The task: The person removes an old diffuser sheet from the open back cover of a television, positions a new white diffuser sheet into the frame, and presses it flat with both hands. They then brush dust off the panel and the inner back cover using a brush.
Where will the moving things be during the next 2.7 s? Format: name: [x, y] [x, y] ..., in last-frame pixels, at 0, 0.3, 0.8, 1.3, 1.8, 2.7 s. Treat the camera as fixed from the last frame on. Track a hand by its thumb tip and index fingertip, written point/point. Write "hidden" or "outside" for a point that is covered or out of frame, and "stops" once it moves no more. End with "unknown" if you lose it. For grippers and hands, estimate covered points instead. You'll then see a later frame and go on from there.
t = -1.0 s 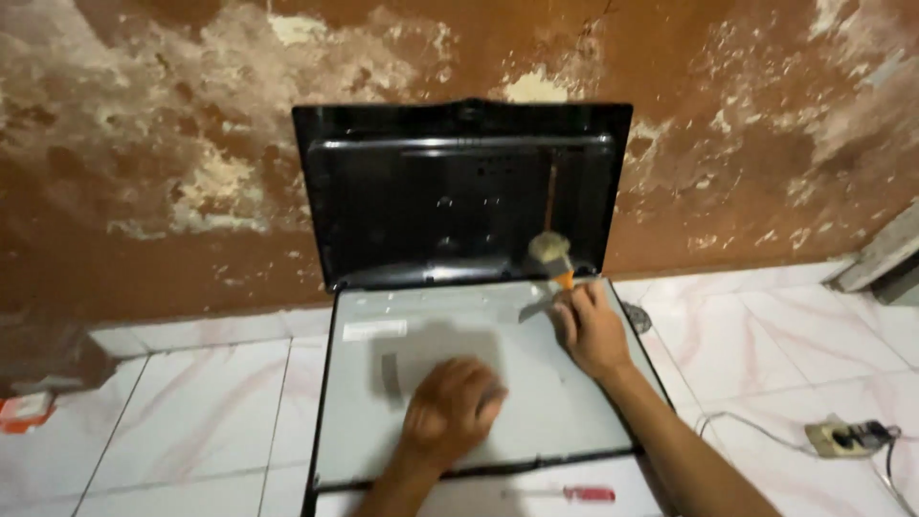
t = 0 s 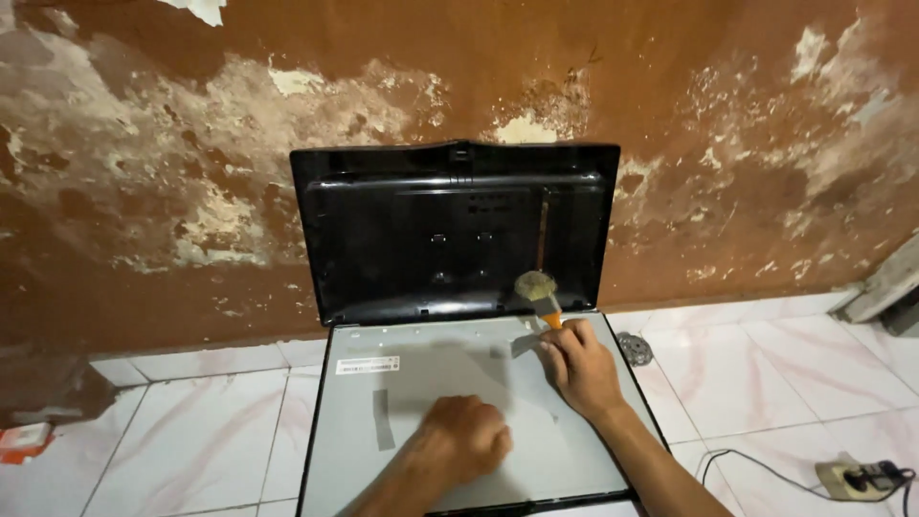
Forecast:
paintbrush with orange handle: [546, 304] [543, 295] [509, 291] [526, 280] [529, 277] [520, 278]
left hand: [499, 432]/[480, 450] [602, 453]/[578, 462] [601, 447]/[607, 442] [594, 443]/[605, 428] [607, 444]/[609, 453] [599, 457]/[583, 463]
right hand: [548, 347]/[548, 337] [543, 339]/[542, 331] [518, 324]/[518, 320] [525, 314]/[526, 312] stops

